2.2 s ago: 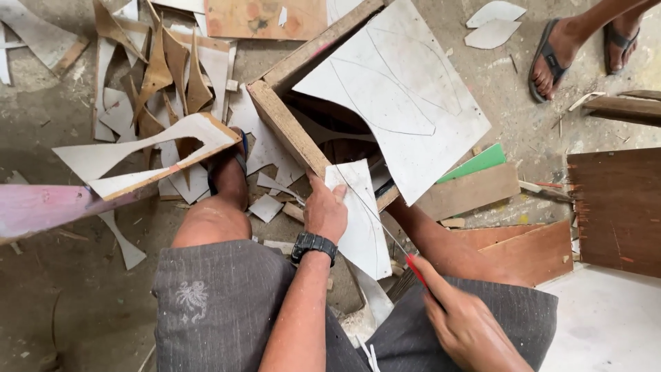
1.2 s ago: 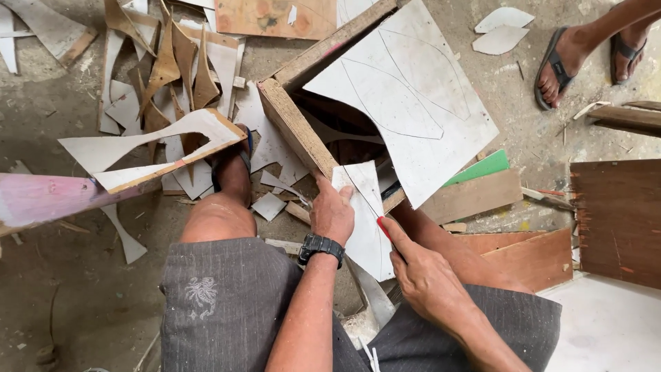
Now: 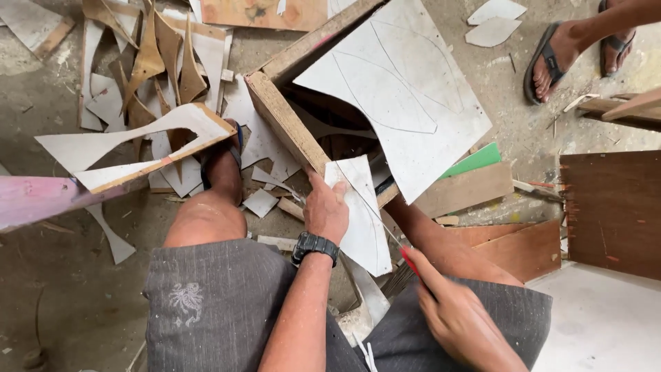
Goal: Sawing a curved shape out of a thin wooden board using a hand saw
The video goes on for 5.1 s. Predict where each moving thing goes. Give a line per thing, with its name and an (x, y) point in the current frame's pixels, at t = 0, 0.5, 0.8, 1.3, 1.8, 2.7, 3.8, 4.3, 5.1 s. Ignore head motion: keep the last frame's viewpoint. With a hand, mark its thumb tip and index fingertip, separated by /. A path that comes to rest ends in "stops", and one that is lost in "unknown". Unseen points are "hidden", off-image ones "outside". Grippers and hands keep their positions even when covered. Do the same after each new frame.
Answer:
red-handled hand saw: (398, 243) (367, 205) (367, 203) (390, 230) (368, 204) (380, 219) (394, 235) (411, 255) (419, 264)
small white board with curved edge: (358, 214) (353, 205) stops
left hand: (340, 181)/(311, 170) (340, 181)/(298, 163) (345, 187)/(304, 171) (343, 186)/(307, 171) stops
right hand: (422, 289)/(404, 247) (384, 243)/(371, 204) (386, 240)/(369, 205) (414, 274)/(397, 233) (387, 238)/(369, 203) (403, 262)/(385, 221) (415, 274)/(398, 239) (437, 307)/(419, 262) (451, 318)/(433, 270)

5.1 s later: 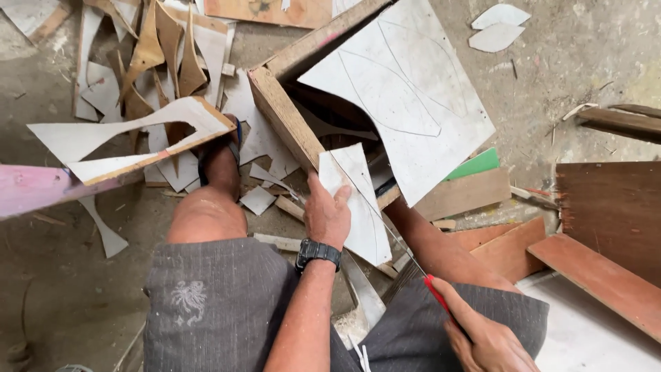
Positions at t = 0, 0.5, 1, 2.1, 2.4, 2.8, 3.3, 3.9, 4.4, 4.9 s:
red-handled hand saw: (419, 268) (380, 218) (384, 228) (382, 224) (377, 210) (378, 212) (404, 240) (423, 265) (381, 216) (372, 207)
small white board with curved edge: (354, 203) (355, 201) (354, 201) (351, 198) (344, 183) stops
left hand: (346, 186)/(312, 170) (346, 187)/(312, 172) (345, 185)/(310, 171) (340, 184)/(305, 169) (351, 193)/(300, 169) (352, 192)/(318, 181) (353, 190)/(323, 190) stops
right hand: (450, 324)/(433, 275) (399, 258)/(383, 221) (404, 266)/(388, 227) (403, 265)/(389, 223) (396, 246)/(381, 211) (399, 251)/(382, 217) (428, 284)/(412, 246) (455, 321)/(438, 270) (403, 257)/(385, 221) (389, 242)/(375, 206)

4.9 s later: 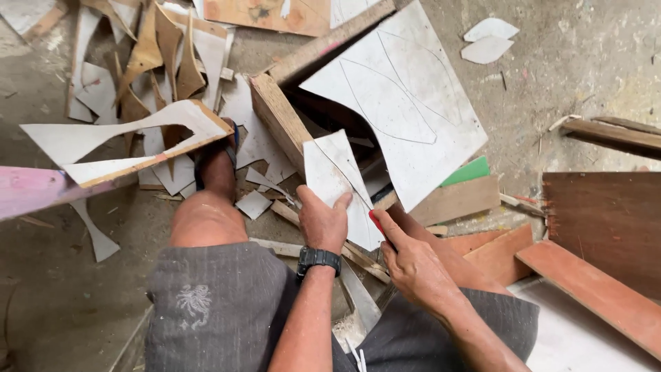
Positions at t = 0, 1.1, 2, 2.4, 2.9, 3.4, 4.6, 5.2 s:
red-handled hand saw: (370, 210) (392, 238) (409, 263) (374, 216) (419, 274) (369, 212) (401, 252) (372, 216)
small white board with curved edge: (341, 187) (341, 186) (340, 186) (339, 184) (341, 184) (340, 185) (333, 178) (332, 177)
right hand: (386, 245)/(373, 209) (414, 283)/(399, 243) (433, 317)/(419, 267) (388, 248)/(375, 217) (449, 329)/(432, 279) (384, 246)/(370, 213) (425, 301)/(407, 257) (387, 252)/(375, 218)

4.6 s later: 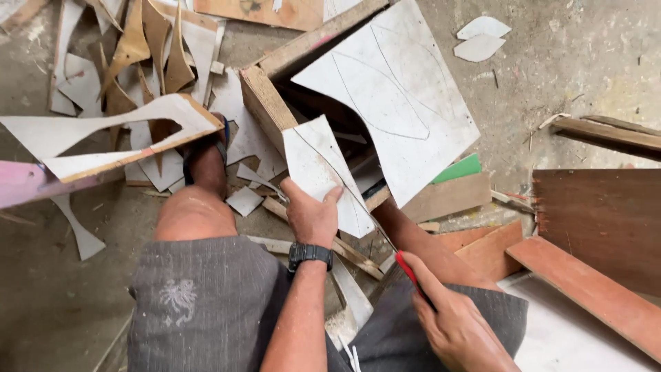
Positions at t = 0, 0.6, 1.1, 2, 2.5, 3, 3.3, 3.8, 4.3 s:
red-handled hand saw: (393, 248) (365, 212) (360, 208) (361, 210) (391, 261) (362, 213) (409, 279) (356, 205) (354, 196)
small white board with curved edge: (325, 174) (324, 172) (323, 173) (322, 173) (325, 171) (324, 173) (324, 170) (322, 170) (316, 161)
right hand: (417, 297)/(400, 253) (380, 248)/(367, 214) (375, 241)/(362, 209) (375, 243)/(364, 209) (414, 310)/(402, 267) (373, 246)/(362, 219) (435, 333)/(421, 287) (372, 240)/(360, 203) (366, 231)/(358, 191)

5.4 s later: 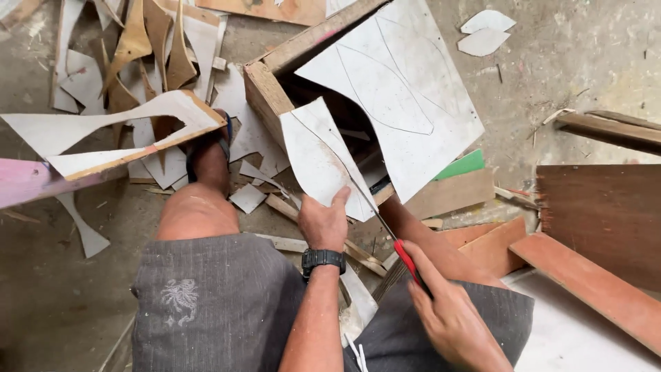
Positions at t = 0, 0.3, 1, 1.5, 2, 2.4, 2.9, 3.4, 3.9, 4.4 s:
red-handled hand saw: (393, 238) (402, 250) (372, 215) (366, 209) (370, 209) (368, 207) (397, 264) (379, 226) (378, 231) (395, 260)
left hand: (348, 188)/(325, 202) (345, 189)/(324, 194) (348, 187)/(326, 197) (348, 194)/(330, 204) (347, 188)/(333, 201) (349, 189)/(329, 194) (350, 188)/(329, 185) (348, 189)/(326, 204) (348, 196)/(331, 201) (347, 193)/(335, 200)
right hand: (411, 283)/(399, 243) (420, 295)/(405, 256) (383, 256)/(379, 217) (378, 247)/(373, 210) (382, 247)/(377, 210) (381, 245)/(372, 208) (417, 318)/(407, 270) (395, 266)/(382, 227) (392, 271)/(383, 233) (413, 309)/(405, 265)

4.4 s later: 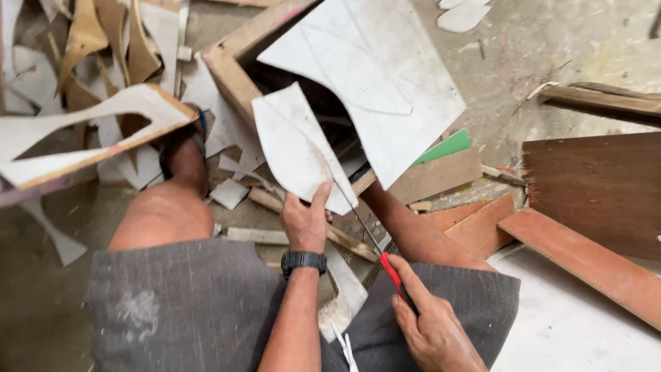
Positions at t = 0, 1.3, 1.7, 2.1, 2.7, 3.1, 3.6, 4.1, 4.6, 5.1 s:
red-handled hand saw: (379, 250) (394, 274) (355, 215) (352, 211) (367, 243) (376, 246) (389, 276) (358, 230) (369, 244) (358, 219)
right hand: (399, 299)/(389, 254) (416, 327)/(411, 281) (371, 257)/(358, 215) (365, 251)/(357, 213) (383, 294)/(379, 247) (393, 289)/(385, 247) (412, 331)/(404, 283) (372, 273)/(363, 231) (385, 287)/(372, 247) (375, 258)/(365, 218)

